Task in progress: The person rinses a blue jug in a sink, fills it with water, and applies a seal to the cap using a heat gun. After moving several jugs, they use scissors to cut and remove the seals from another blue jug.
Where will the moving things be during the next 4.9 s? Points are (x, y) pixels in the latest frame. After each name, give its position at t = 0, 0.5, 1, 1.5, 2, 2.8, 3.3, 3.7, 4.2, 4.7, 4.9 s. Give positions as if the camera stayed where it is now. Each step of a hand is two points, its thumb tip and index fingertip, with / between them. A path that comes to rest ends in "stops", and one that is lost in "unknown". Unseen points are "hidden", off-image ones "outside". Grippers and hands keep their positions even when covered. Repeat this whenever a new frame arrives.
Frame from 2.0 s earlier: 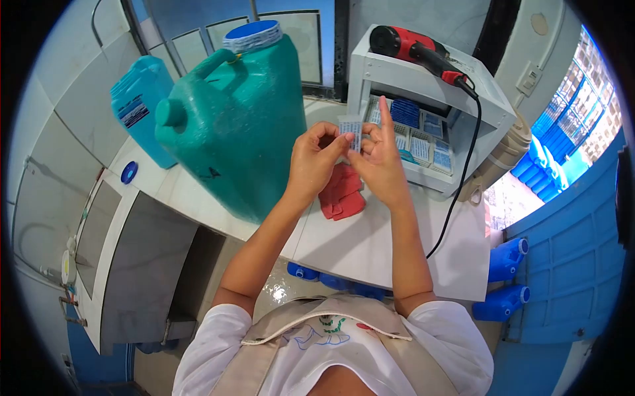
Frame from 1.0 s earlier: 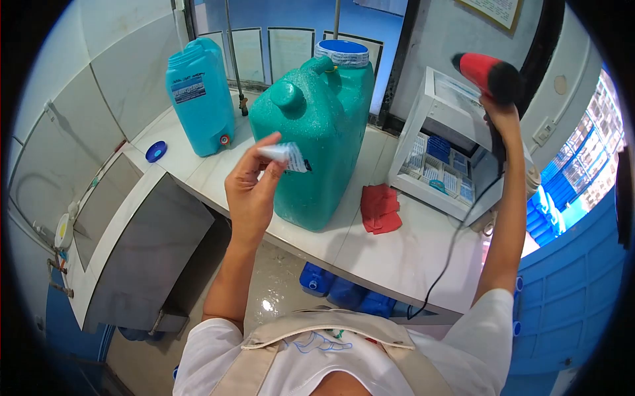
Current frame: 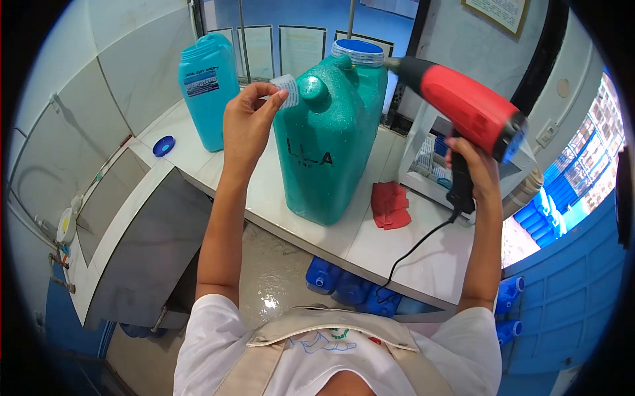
red and black heat gun: (464, 107) (507, 154) (482, 165) (453, 159) (438, 154) (492, 83) (469, 96) stops
printed plastic shrink seal: (285, 91) (308, 90) (315, 88) (311, 90) (309, 91) (313, 91) stops
left hand: (287, 93)/(281, 97) (320, 84)/(314, 82) (327, 97)/(316, 59) (323, 103)/(286, 67) (302, 121)/(260, 82) (329, 121)/(312, 86) (234, 130)/(233, 137) (244, 136)/(243, 132) stops
right hand: (455, 140)/(451, 137) (499, 195)/(487, 169) (480, 220)/(461, 189) (452, 217)/(437, 189) (440, 220)/(426, 189) (499, 99)/(501, 92) (489, 104)/(492, 82) (316, 214)/(313, 204) (284, 208)/(288, 205) (380, 99)/(375, 105) (327, 57)/(334, 67)

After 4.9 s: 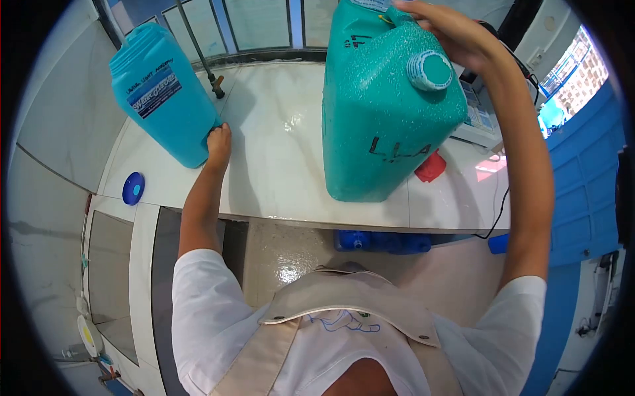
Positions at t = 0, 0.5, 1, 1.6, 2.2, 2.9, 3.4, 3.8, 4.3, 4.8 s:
green water jug with blue lid: (389, 104) (385, 112) (371, 142) (369, 156) (445, 301) (479, 345) (500, 321) (513, 273) (524, 207) (549, 204)
printed plastic shrink seal: (428, 71) (436, 70) (450, 95) (464, 118) (506, 351) hidden hidden hidden hidden hidden
left hand: (224, 132)/(225, 130) (281, 169)/(278, 168) (324, 213)/(351, 221) (332, 224)/(357, 215) (348, 253)/(369, 242) (432, 290)/(432, 296) (521, 232)/(532, 223) (522, 229)/(527, 219) (515, 231)/(517, 222) (524, 230)/(529, 219)
right hand: (409, 14)/(405, 25) (393, 38)/(398, 38) (385, 76)/(381, 75) (381, 103)/(391, 103) (485, 356)/(492, 342) (456, 370)/(456, 372) (457, 338)/(456, 340) (473, 298)/(472, 300) (496, 216)/(495, 217) (502, 240)/(500, 241)

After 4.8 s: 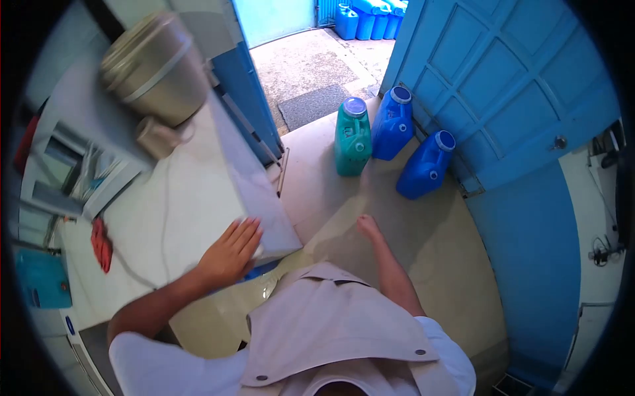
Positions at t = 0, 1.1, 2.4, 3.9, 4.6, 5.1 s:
red and black heat gun: hidden hidden hidden hidden (30, 142) (73, 78)
printed plastic shrink seal: hidden hidden hidden (60, 310) (58, 297) (60, 291)
left hand: (255, 261)/(260, 231) (79, 322)/(76, 315) (62, 272)/(63, 264) (60, 310)/(62, 312) (60, 296)/(62, 296) (63, 288)/(64, 289)
right hand: (357, 216)/(357, 217) (77, 236)/(78, 232) (110, 163)/(113, 153) (59, 303)/(60, 303) unknown

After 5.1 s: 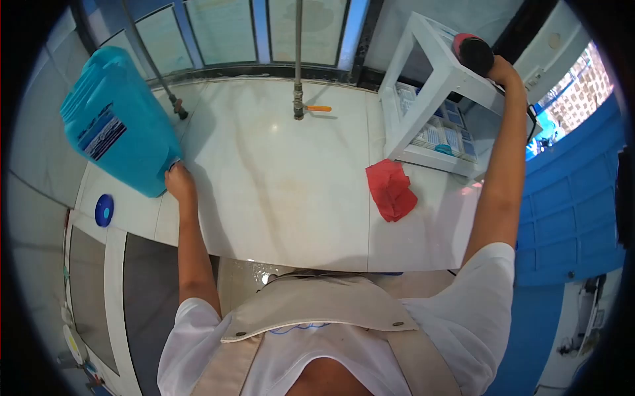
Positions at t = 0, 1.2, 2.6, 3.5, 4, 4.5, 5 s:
red and black heat gun: (474, 54) (214, 189) (209, 178) (465, 46) (471, 49) stops
small teal cap: (106, 212) (106, 212) (106, 212) (106, 212) (106, 212) (106, 212) (81, 168)
left hand: (182, 166)/(183, 168) (163, 171)/(172, 163) (159, 204)/(167, 195) (239, 195)/(250, 190) (99, 217)/(102, 207) (94, 206)/(93, 203) (85, 165)/(84, 163)
right hand: (484, 67)/(486, 62) (201, 227)/(203, 219) (208, 212)/(210, 205) (469, 55)/(473, 50) (176, 130)/(176, 122) (163, 133)/(169, 135) (150, 127)/(151, 125)

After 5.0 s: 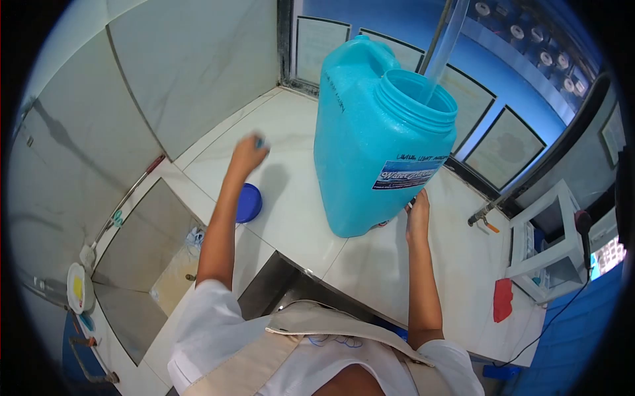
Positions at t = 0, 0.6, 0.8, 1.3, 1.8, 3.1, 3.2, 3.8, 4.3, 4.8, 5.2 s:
small teal cap: (259, 144) (361, 37) (363, 35) (363, 35) (363, 34) (363, 35) (362, 37) (362, 37) hidden hidden hidden
left hand: (268, 145)/(262, 140) (376, 38)/(362, 38) (380, 34)/(376, 40) (381, 31)/(373, 32) (374, 30)/(376, 35) (379, 35)/(369, 36) (381, 36)/(362, 33) (336, 50)/(327, 49) (239, 363)/(237, 353) outside outside

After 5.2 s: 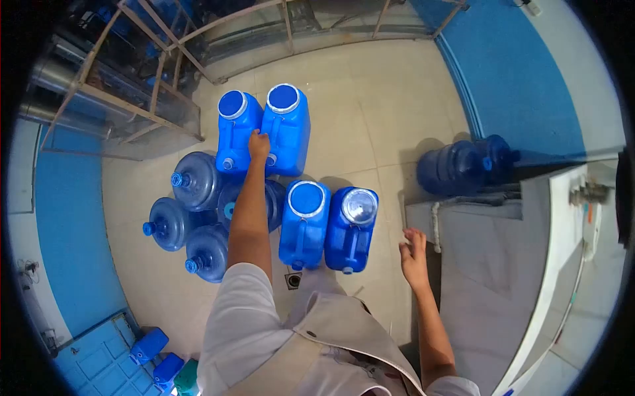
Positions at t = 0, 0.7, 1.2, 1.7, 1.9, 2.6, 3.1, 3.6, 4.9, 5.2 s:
dark blue water jug: (351, 230) (351, 229) (414, 222) hidden hidden (556, 318) (554, 328) (554, 323) (545, 347) (546, 346)
clear plastic lid seal: (359, 206) (359, 206) (407, 111) hidden hidden (576, 315) (579, 316) (576, 326) hidden hidden
left hand: (268, 134)/(261, 129) (363, 244)/(359, 249) (456, 163)/(447, 166) unknown
right hand: (403, 247)/(407, 233) (405, 277)/(409, 265) (483, 326)/(484, 317) unknown

